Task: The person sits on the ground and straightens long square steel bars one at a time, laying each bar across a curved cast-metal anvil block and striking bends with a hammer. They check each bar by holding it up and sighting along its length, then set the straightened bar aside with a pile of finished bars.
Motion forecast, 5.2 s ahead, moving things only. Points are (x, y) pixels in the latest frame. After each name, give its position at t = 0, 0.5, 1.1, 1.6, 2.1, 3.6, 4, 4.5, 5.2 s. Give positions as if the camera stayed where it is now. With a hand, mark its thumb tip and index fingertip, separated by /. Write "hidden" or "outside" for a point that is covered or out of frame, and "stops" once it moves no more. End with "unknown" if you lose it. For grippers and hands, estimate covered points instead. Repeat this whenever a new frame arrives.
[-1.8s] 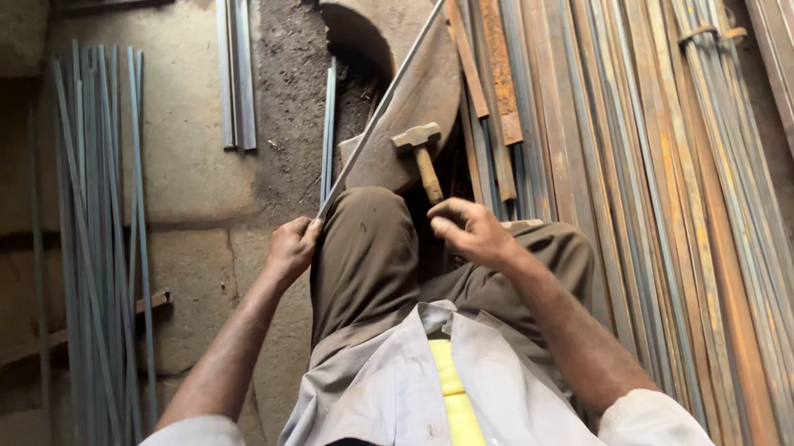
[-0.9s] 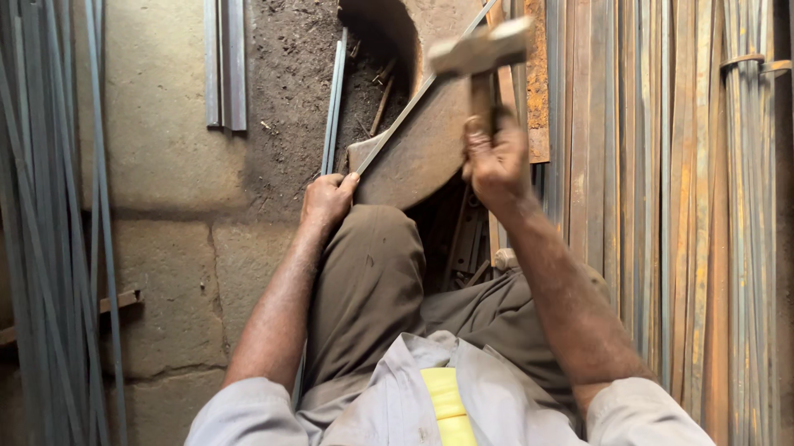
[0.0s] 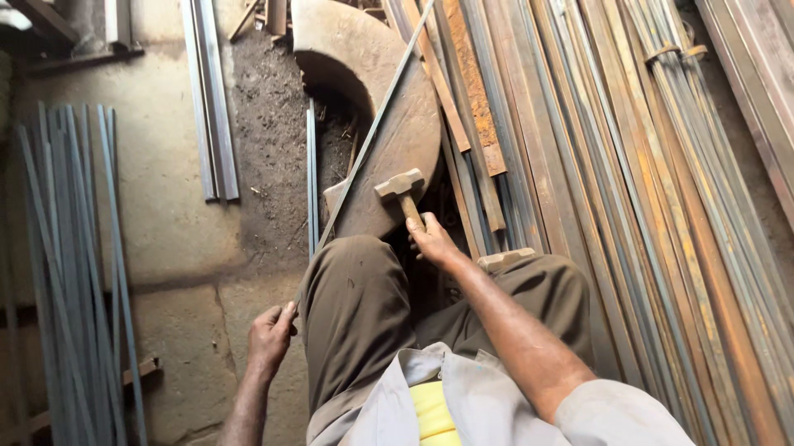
hammer with wooden handle: (406, 199) (415, 211) (415, 211) (415, 211) (415, 211) (415, 211) (415, 211) (402, 199) (401, 133)
long square steel bar: (375, 128) (435, 121) (553, 118) (557, 117) (549, 115) (537, 126) (367, 135) (390, 130) (390, 131)
left hand: (293, 300)/(296, 313) (407, 247)/(420, 255) (538, 162)/(579, 158) (541, 158)/(577, 144) (526, 154)/(567, 139) (520, 156)/(541, 155) (309, 266)/(310, 253) (333, 216)/(331, 221) (328, 223)/(328, 229)
right hand: (404, 218)/(415, 216) (467, 282)/(454, 284) (646, 291)/(555, 272) (660, 278)/(573, 280) (646, 275)/(570, 266) (557, 305)/(531, 274) (437, 267)/(436, 259) (407, 217)/(416, 215) (401, 158)/(411, 148)

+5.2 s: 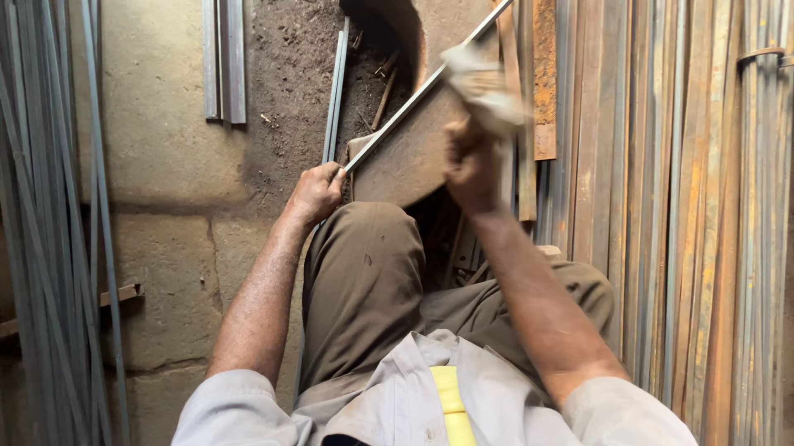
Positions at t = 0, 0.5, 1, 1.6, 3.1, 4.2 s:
hammer with wooden handle: (479, 105) (444, 172) (450, 188) stops
long square steel bar: (432, 79) (419, 90) (429, 54) (655, 144) (749, 173) (724, 180)
left hand: (341, 172)/(340, 178) (306, 221)/(305, 217) (293, 248)/(292, 242) (605, 206)/(634, 204) (667, 183)/(681, 192) (658, 189)/(670, 191)
right hand: (448, 122)/(463, 112) (428, 188)/(437, 196) (447, 203)/(462, 184) (651, 385)/(573, 351) outside (772, 441)/(761, 331)

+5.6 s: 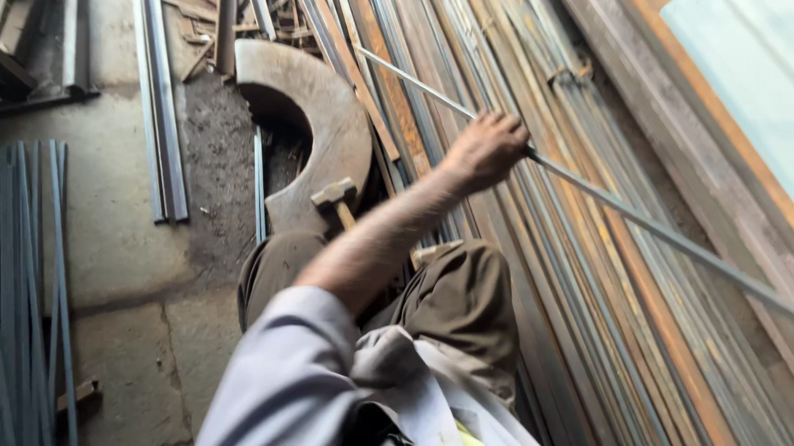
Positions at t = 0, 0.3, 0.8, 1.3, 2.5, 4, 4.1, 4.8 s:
hammer with wooden handle: (340, 204) (340, 204) (340, 204) (334, 203) (344, 182) (349, 197) stops
long square steel bar: (527, 151) (357, 244) (173, 341) (199, 371) (214, 383) outside outside outside
left hand: (523, 156)/(513, 148) (360, 258)/(340, 241) (162, 372)/(156, 398) (206, 399)/(204, 417) (222, 408)/(226, 429) (35, 413)/(17, 421) (36, 421)/outside (222, 360)/(218, 366)

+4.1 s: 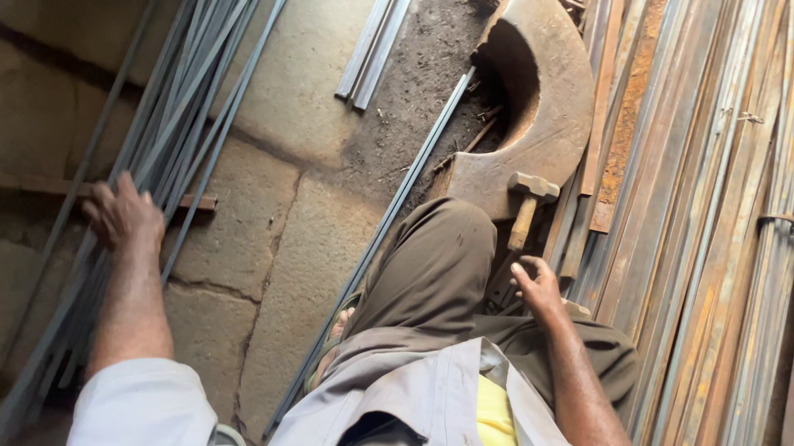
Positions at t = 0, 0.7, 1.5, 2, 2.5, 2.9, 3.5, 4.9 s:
hammer with wooden handle: (528, 204) (528, 204) (528, 204) (528, 204) (528, 204) (528, 204) (523, 221) (535, 205)
long square steel bar: (376, 248) (376, 248) (362, 256) (328, 270) (318, 263) (307, 273) (270, 283) (281, 213)
long square steel bar: (371, 245) (371, 245) (371, 245) (324, 259) (314, 260) (322, 243) stops
left hand: (155, 198)/(130, 175) (306, 246)/(297, 247) (338, 266)/(334, 252) (316, 278)/(307, 263) (302, 272)/(296, 260) (280, 275)/(263, 289) (240, 297)/(220, 297) (249, 219)/(223, 239)
right hand: (510, 262)/(517, 253) (513, 271)/(519, 263) (505, 279)/(516, 268) (494, 282)/(504, 270) (489, 282)/(500, 271) (504, 242)/(512, 234) (503, 243)/(498, 250) (524, 211)/(510, 221)

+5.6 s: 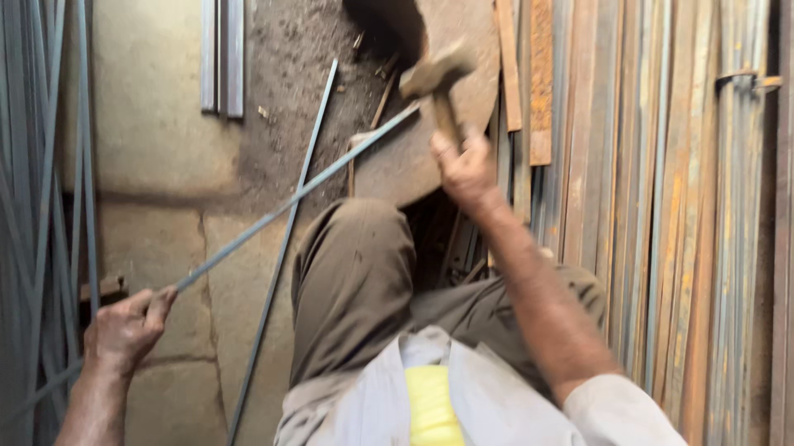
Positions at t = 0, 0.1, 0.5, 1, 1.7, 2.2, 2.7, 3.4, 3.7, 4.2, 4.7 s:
hammer with wooden handle: (442, 94) (478, 64) (455, 109) (626, 71) (626, 53) (561, 68) (556, 75) (520, 94) (508, 104) (437, 133) (571, 105)
long square steel bar: (189, 280) (184, 287) (178, 294) (175, 297) (173, 299) (185, 291) (183, 300) (180, 304) stops
left hand: (171, 293)/(160, 303) (168, 300)/(154, 315) (165, 305)/(152, 319) (162, 308)/(147, 327) (160, 310)/(145, 328) (171, 305)/(154, 325) (170, 312)/(149, 336) (166, 314)/(143, 338) (165, 324)/(143, 342) (165, 316)/(156, 325) (165, 315)/(154, 334)
right hand: (433, 138)/(441, 131) (469, 123)/(470, 121) (452, 134)/(452, 138) (650, 81)/(627, 65) (552, 106)/(573, 77) (517, 118)/(521, 115) (515, 125)/(518, 122) (476, 137)/(482, 129) (482, 153)/(474, 157) (439, 143)/(441, 146) (515, 143)/(504, 143)

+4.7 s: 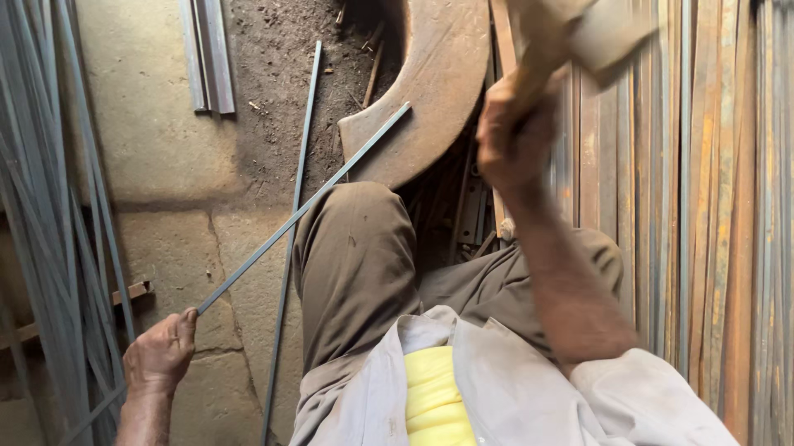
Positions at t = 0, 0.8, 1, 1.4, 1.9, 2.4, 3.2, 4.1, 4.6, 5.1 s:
hammer with wooden handle: (558, 52) (441, 88) (447, 116) (431, 135) (431, 134) (431, 134) (442, 138) (493, 70) (400, 93) (457, 53)
long square steel bar: (206, 305) (213, 302) (233, 301) (128, 315) outside (214, 299) (247, 305) (221, 305) (227, 309) (222, 304)
left hand: (192, 311)/(186, 329) (203, 303)/(200, 325) (222, 299)/(221, 320) (125, 287)/(140, 308) outside (181, 299)/(203, 292) (240, 300)/(228, 313) (211, 315)/(197, 337) (215, 320)/(201, 343) (216, 318)/(191, 342)
right hand: (504, 104)/(494, 105) (440, 133)/(441, 133) (443, 148)/(442, 160) (433, 157)/(431, 160) (418, 171)/(435, 148) (422, 173)/(438, 154) (442, 158)/(438, 164) (479, 140)/(476, 139) (411, 144)/(423, 139) (448, 121)/(454, 124)

